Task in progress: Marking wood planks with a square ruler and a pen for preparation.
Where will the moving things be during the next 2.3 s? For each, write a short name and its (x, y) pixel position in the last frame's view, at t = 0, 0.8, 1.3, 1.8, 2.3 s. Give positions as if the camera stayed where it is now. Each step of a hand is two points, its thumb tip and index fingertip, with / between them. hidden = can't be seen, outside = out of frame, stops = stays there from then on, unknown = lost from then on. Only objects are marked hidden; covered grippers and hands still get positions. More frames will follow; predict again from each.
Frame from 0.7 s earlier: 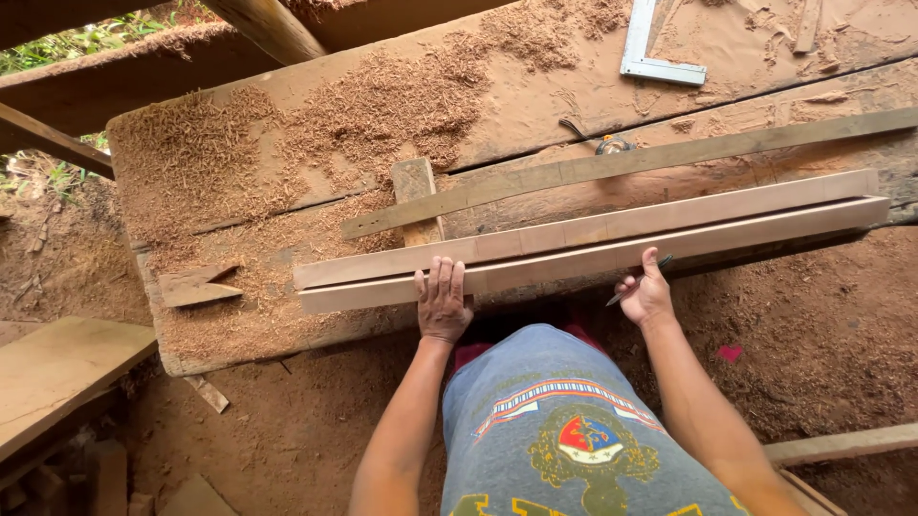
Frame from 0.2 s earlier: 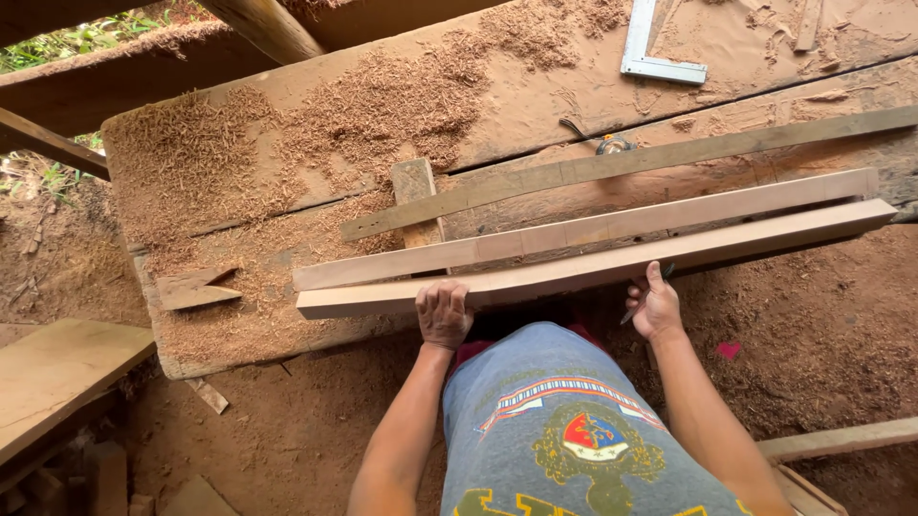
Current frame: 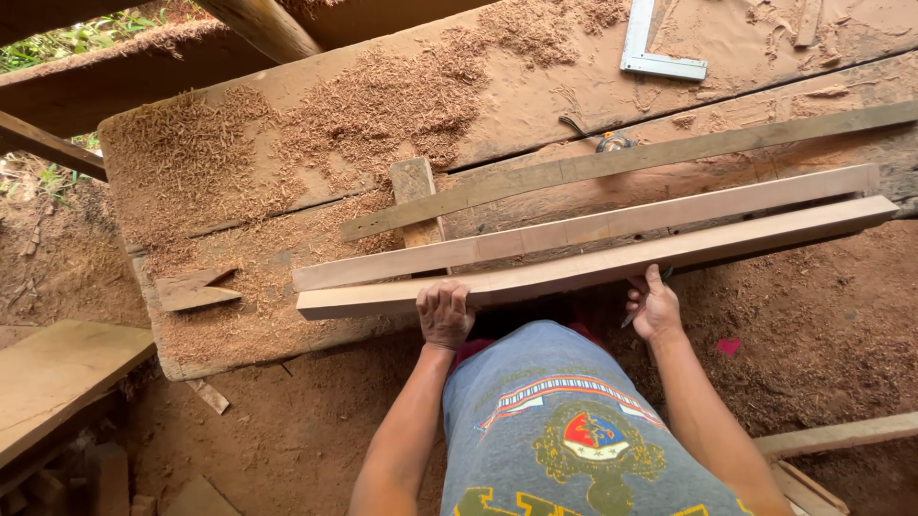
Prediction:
dark pen: (645, 298) (650, 278) (639, 288) (656, 289) (637, 290)
left hand: (466, 300)/(466, 286) (471, 267)/(449, 236) (486, 270)/(457, 248) (523, 272)/(495, 241) (484, 294)/(485, 245)
right hand: (653, 263)/(641, 269) (644, 248)/(637, 263) (621, 285)/(620, 286) (640, 282)/(636, 282) (659, 240)/(650, 253)

